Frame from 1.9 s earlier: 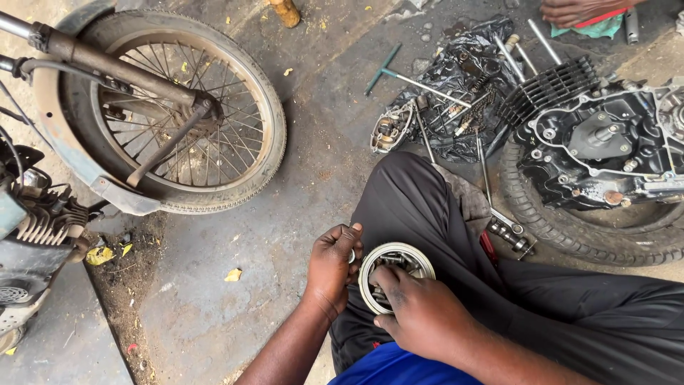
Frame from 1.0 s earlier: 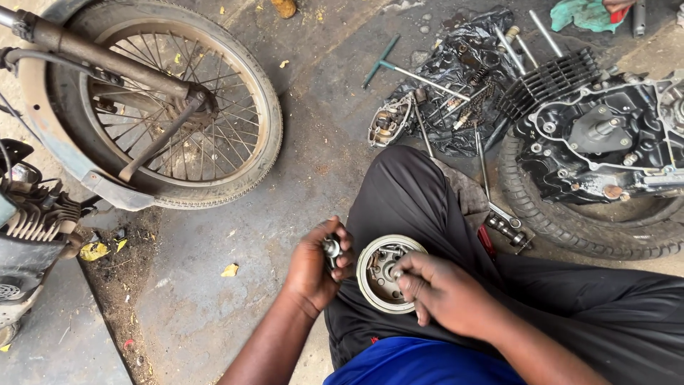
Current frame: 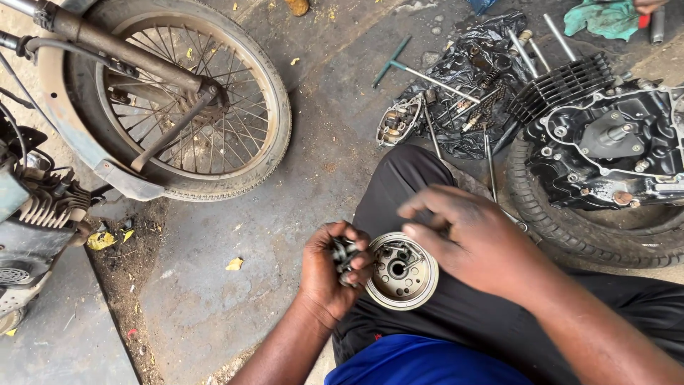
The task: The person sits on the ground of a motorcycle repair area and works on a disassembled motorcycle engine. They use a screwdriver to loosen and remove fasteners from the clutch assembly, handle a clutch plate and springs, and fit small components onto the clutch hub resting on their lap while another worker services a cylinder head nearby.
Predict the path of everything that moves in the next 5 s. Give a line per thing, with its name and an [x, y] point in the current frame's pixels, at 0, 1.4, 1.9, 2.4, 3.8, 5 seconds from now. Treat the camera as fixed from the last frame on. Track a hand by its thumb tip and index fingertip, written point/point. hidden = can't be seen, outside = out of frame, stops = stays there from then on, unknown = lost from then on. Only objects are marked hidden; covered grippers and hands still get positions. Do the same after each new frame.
handful of small bolts, nuts and washers: [344, 258] [327, 254] [335, 253] [330, 248] [351, 263] [329, 255]
left hand: [341, 224]/[350, 236] [330, 220]/[331, 237] [337, 221]/[337, 237] [331, 213]/[340, 228] [360, 227]/[357, 250] [333, 224]/[336, 238]
right hand: [403, 235]/[404, 222] [386, 266]/[382, 253] [396, 253]/[392, 244] [412, 230]/[410, 227] [366, 294]/[385, 255] [428, 235]/[425, 237]

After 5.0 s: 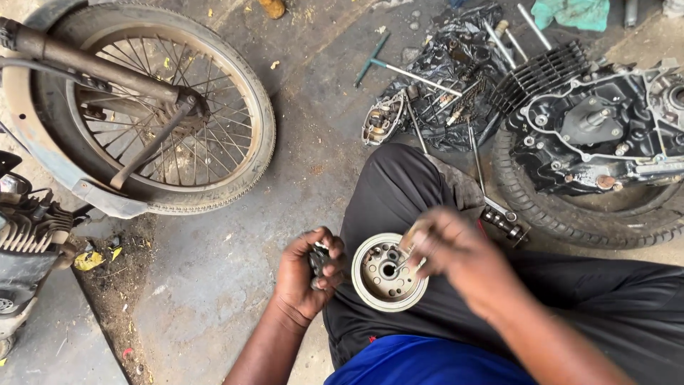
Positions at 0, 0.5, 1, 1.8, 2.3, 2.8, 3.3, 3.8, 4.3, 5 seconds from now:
handful of small bolts, nuts and washers: [318, 262] [349, 268] [340, 263] [351, 263] [354, 264] [354, 265] [348, 259] [358, 255] [376, 269] [337, 260]
left hand: [321, 231]/[325, 244] [344, 219]/[363, 234] [332, 214]/[340, 242] [354, 217]/[353, 244] [361, 219]/[357, 247] [362, 221]/[357, 248] [356, 218]/[352, 243] [356, 224]/[369, 234] [370, 228]/[389, 241] [333, 224]/[341, 242]
right hand: [417, 238]/[413, 239] [358, 274]/[350, 252] [413, 276]/[394, 252] [405, 271]/[401, 258] [410, 286]/[401, 262] [403, 281]/[412, 258] [413, 264]/[420, 257] [406, 234]/[416, 228] [378, 268]/[375, 243] [376, 278]/[386, 250]

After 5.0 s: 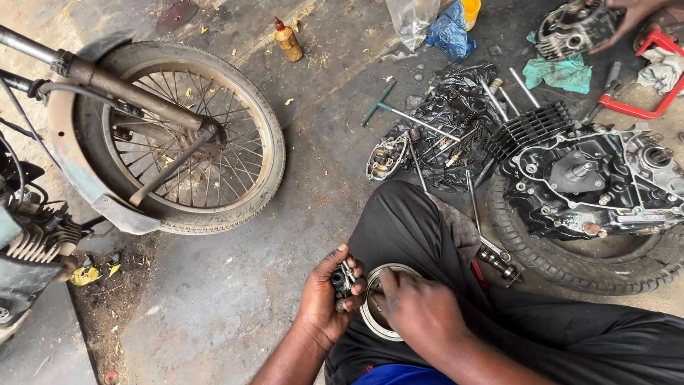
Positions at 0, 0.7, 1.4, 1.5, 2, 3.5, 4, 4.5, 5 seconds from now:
handful of small bolts, nuts and washers: [343, 281] [345, 282] [357, 285] [359, 286] [352, 284] [320, 274] [322, 278] [324, 282] [328, 282]
left hand: [341, 247]/[348, 264] [346, 247]/[351, 263] [360, 246]/[370, 266] [356, 244]/[374, 269] [354, 250]/[363, 264] [323, 253]/[331, 267] unknown
right hand: [379, 301]/[390, 274] [375, 290]/[378, 276] [380, 272]/[386, 266] [373, 272]/[378, 260] [398, 294]/[396, 289] [590, 179]/[590, 174] stops

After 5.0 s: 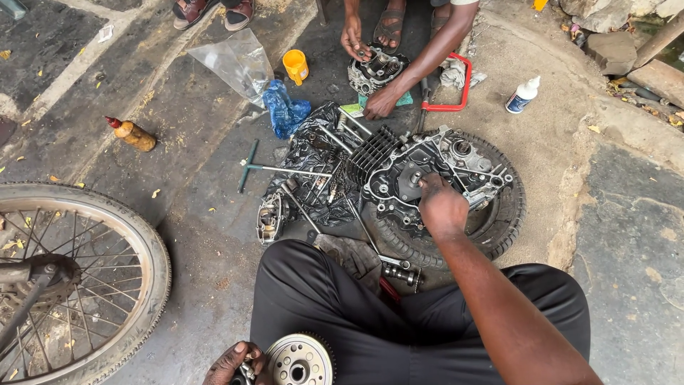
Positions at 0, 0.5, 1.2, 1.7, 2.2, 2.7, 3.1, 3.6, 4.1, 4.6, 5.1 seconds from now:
handful of small bolts, nuts and washers: [245, 372] [245, 373] [247, 373] [248, 373] [245, 374] [245, 371] [245, 373] [246, 380] [248, 376] [249, 367] [275, 367]
left hand: [240, 340]/[255, 354] [239, 340]/[255, 353] [240, 340]/[256, 355] [239, 341]/[256, 355] [238, 341]/[255, 354] [238, 339]/[254, 352] [238, 340]/[255, 353] [242, 345]/[256, 359] [243, 338]/[254, 352] [253, 331]/[262, 343] [271, 329]/[287, 338]
right hand: [423, 183]/[428, 182] [421, 186]/[426, 181] [422, 185]/[425, 179] [424, 182]/[425, 179] [423, 181]/[424, 179] [421, 184]/[424, 182] [432, 176]/[430, 173] [447, 191]/[445, 187] [434, 204]/[449, 195] [378, 233]/[377, 233] [275, 375]/[279, 361]

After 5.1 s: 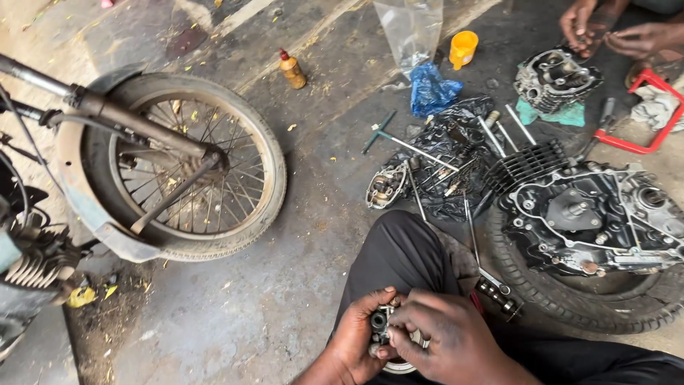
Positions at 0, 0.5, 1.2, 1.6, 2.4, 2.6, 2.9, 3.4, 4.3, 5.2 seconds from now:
round metal flywheel rotor (clutch hub): [400, 364] [400, 364] [400, 364] [400, 364] [400, 364] [400, 364] [400, 364] [400, 364] [419, 340] [403, 292]
handful of small bolts, nuts and washers: [382, 324] [381, 326] [375, 334] [417, 268] [440, 279] [444, 281] [447, 283] [471, 266] stops
left hand: [389, 289]/[402, 305] [386, 293]/[399, 305] [392, 303]/[397, 317] [435, 240]/[436, 254] [459, 277]/[456, 272] [455, 277]/[453, 272] [464, 278]/[457, 271] [486, 246]/[484, 232] [407, 343]/[386, 298] [422, 275]/[387, 252]
right hand: [392, 334]/[397, 322] [394, 327]/[399, 318] [400, 320]/[397, 312] [473, 271]/[476, 268] [475, 302]/[479, 290] [480, 297]/[486, 287] [482, 295]/[488, 285] [494, 298]/[497, 288] [427, 384]/[437, 297] [425, 338]/[401, 308]

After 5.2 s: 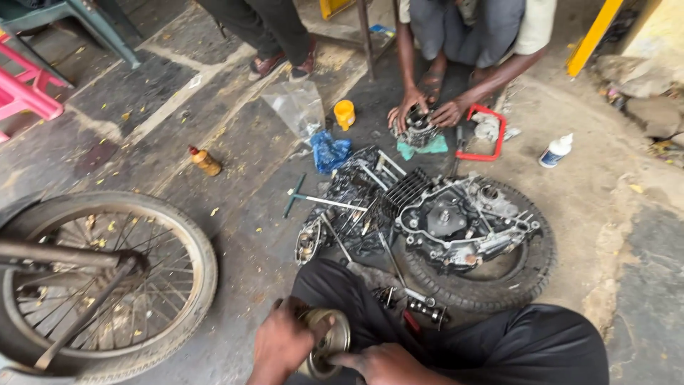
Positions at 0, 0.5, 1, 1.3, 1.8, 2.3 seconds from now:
round metal flywheel rotor (clutch hub): [324, 342] [326, 341] [332, 339] [343, 335] [335, 338] [314, 354]
left hand: [331, 320]/[301, 308] [330, 319]/[299, 307] [328, 321]/[297, 313] [335, 321]/[303, 313] [331, 321]/[302, 307] [309, 334]/[291, 318]
right hand: [361, 382]/[334, 360] [335, 375]/[320, 370] unknown

